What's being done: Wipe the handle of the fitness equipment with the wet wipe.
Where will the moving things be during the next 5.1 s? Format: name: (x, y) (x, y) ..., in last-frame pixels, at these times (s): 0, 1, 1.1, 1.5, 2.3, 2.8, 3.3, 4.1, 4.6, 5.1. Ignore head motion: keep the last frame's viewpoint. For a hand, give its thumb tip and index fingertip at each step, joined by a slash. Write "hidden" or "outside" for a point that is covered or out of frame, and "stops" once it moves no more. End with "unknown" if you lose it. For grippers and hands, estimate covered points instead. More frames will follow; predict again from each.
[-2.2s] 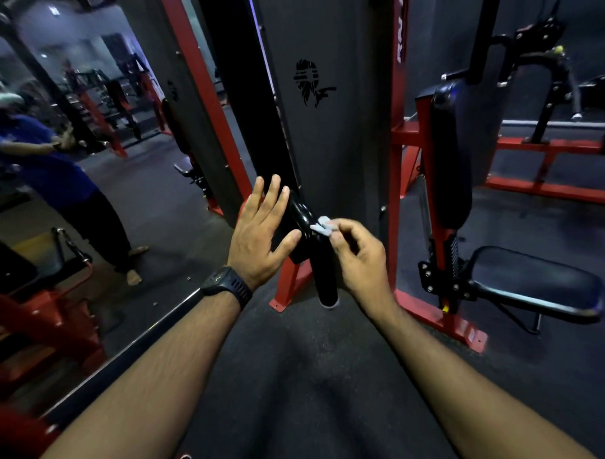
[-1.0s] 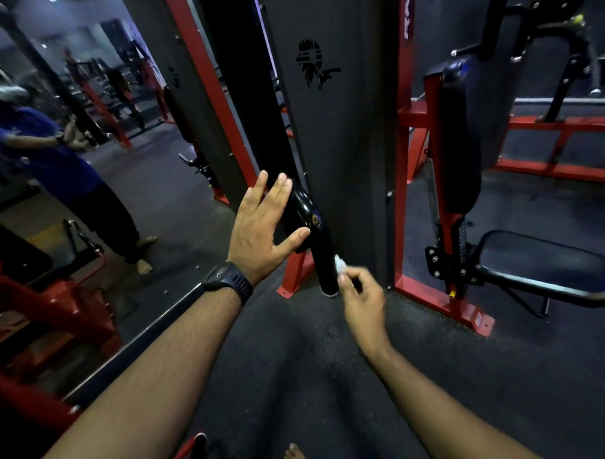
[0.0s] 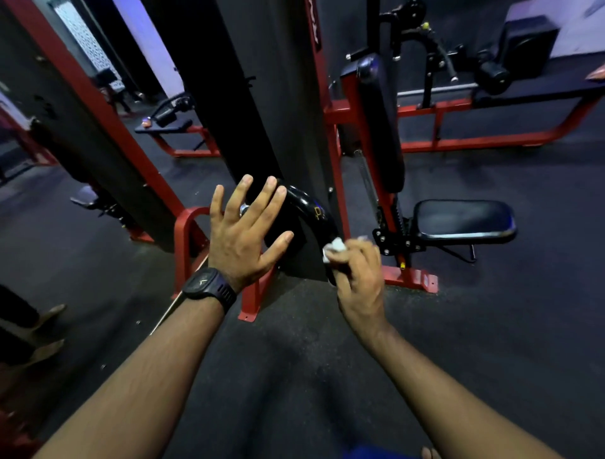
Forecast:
white wet wipe: (335, 248) (326, 244) (323, 229) (336, 240) (359, 234) hidden hidden (365, 252) (328, 233) (338, 242)
left hand: (287, 226)/(277, 186) (277, 202)/(269, 170) (276, 197)/(266, 164) (279, 187)/(276, 158) (283, 189)/(284, 162) (286, 191)/(283, 162) (281, 194)/(282, 164) (279, 196)/(281, 166) (281, 194)/(283, 165) (286, 192)/(287, 162)
right hand: (338, 267)/(333, 255) (328, 247)/(321, 231) (329, 242)/(322, 227) (328, 257)/(320, 237) (352, 249)/(347, 244) (344, 210)/(336, 208) (339, 222)/(325, 221) (362, 259)/(362, 240) (327, 247)/(320, 235) (336, 253)/(331, 240)

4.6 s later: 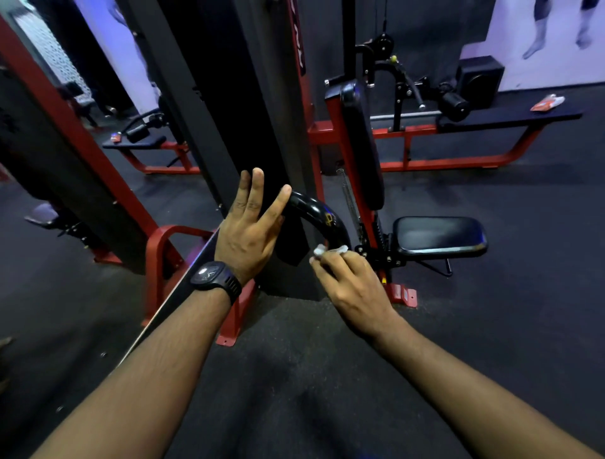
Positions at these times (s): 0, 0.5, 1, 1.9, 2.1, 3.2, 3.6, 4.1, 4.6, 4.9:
white wet wipe: (327, 251) (336, 259) (328, 278) (237, 262) (234, 256) (241, 227) (254, 230) (251, 225) (242, 220) (250, 253)
left hand: (279, 211)/(282, 183) (284, 209)/(286, 180) (281, 222)/(281, 191) (213, 250)/(214, 226) (220, 243)/(223, 221) (228, 239)/(236, 228) (228, 238)/(233, 227) (227, 237)/(233, 226) (223, 236)/(232, 226) (227, 240)/(233, 229)
right hand: (327, 265)/(319, 252) (335, 271)/(329, 257) (328, 300)/(320, 282) (246, 292)/(237, 259) (238, 282)/(235, 253) (221, 245)/(235, 231) (244, 246)/(249, 230) (240, 243)/(249, 229) (231, 230)/(244, 223) (245, 257)/(252, 253)

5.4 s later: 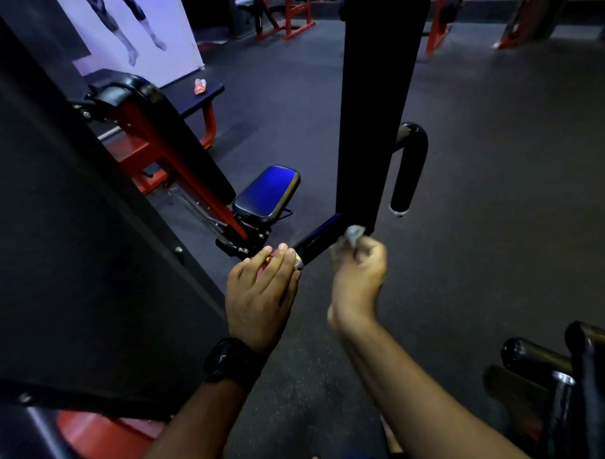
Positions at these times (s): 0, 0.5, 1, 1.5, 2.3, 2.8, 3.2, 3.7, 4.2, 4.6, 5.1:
white wet wipe: (353, 236) (314, 255) (294, 238) hidden hidden (344, 248) (326, 259) (321, 263) (331, 254) (301, 248) (458, 226)
left hand: (293, 268)/(289, 250) (291, 267)/(287, 249) (293, 269)/(285, 248) (295, 270)/(287, 251) (297, 272)/(289, 253) (298, 272)/(292, 253) (295, 273)/(290, 253) (295, 274)/(290, 255) (295, 275)/(290, 253) (293, 282)/(291, 258) (414, 260)/(418, 236)
right hand: (341, 240)/(350, 238) (311, 256)/(316, 248) (303, 240)/(290, 233) (307, 223)/(301, 219) (325, 234)/(318, 230) (334, 257)/(336, 243) (322, 258)/(323, 246) (318, 261)/(317, 252) (328, 247)/(332, 242) (311, 255)/(305, 244) (461, 225)/(459, 222)

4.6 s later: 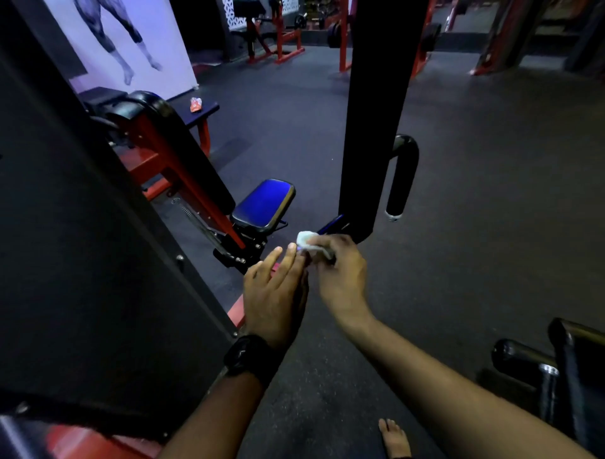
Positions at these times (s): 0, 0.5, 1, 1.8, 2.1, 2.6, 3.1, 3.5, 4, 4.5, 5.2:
white wet wipe: (310, 242) (447, 222) (498, 185) (441, 116) (401, 94) (330, 86) (255, 84) (211, 85) (134, 86) (30, 64) (6, 67)
left hand: (302, 275)/(301, 252) (411, 250)/(413, 230) (477, 193)/(468, 183) (423, 121)/(415, 115) (382, 105)/(373, 102) (321, 95)/(312, 94) (251, 92)/(241, 91) (216, 94)/(206, 95) (138, 92)/(127, 92) (47, 87)/(31, 85) (21, 98)/(0, 80)
right hand: (318, 249)/(314, 238) (449, 221)/(447, 218) (504, 181)/(494, 179) (441, 111)/(437, 110) (404, 91)/(396, 92) (331, 85)/(327, 83) (257, 83)/(252, 81) (210, 85)/(208, 81) (132, 81)/(128, 82) (34, 63)/(27, 63) (16, 68)/(12, 72)

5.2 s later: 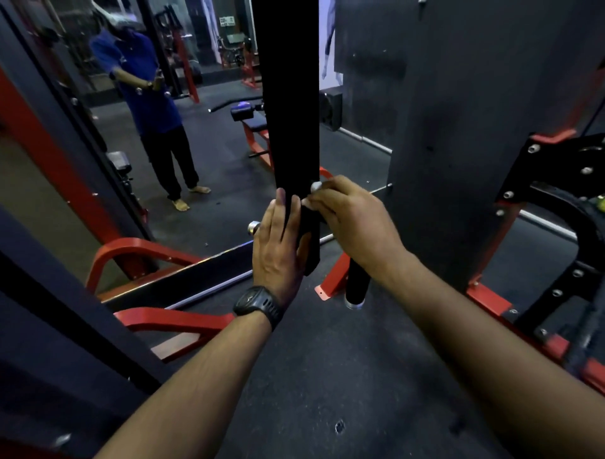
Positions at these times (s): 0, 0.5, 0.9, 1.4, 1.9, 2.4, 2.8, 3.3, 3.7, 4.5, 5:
white wet wipe: (314, 192) (347, 208) (336, 196) (356, 207) (308, 212) (344, 234) (336, 218) (358, 236) (371, 213) (376, 232) (374, 253)
left hand: (303, 231)/(289, 198) (307, 231)/(293, 198) (305, 234)/(291, 199) (304, 238)/(291, 203) (302, 239)/(289, 205) (308, 238)/(296, 205) (318, 235)/(304, 201) stops
right hand: (322, 206)/(321, 203) (351, 213)/(351, 211) (342, 199)/(334, 201) (349, 207)/(345, 218) (317, 213)/(314, 209) (347, 231)/(340, 218) (349, 225)/(342, 226) (365, 247)/(357, 233) (377, 212)/(370, 210) (380, 241)/(381, 221) (372, 266)/(370, 266)

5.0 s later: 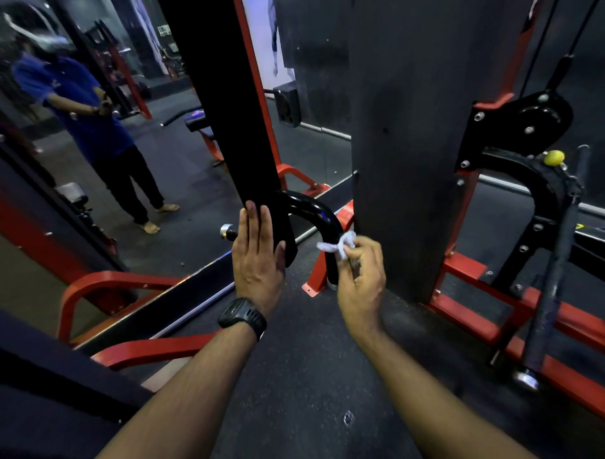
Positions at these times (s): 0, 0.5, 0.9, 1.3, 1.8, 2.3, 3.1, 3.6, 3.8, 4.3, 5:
white wet wipe: (341, 246) (346, 259) (346, 235) (323, 202) (345, 258) (346, 283) (322, 255) (321, 238) stops
left hand: (280, 239)/(257, 204) (280, 241)/(259, 206) (277, 238)/(256, 206) (277, 241)/(257, 208) (277, 243)/(257, 211) (274, 245)/(254, 214) (282, 236)/(261, 202) (284, 231)/(266, 198) (283, 232)/(268, 200) stops
right hand: (342, 260)/(340, 261) (347, 270)/(345, 263) (342, 228)/(330, 227) (330, 211)/(317, 211) (344, 248)/(330, 248) (344, 279)/(339, 276) (329, 263)/(322, 249) (328, 244)/(326, 239) (301, 218)/(302, 223) (311, 219)/(316, 229) (329, 257)/(331, 260)

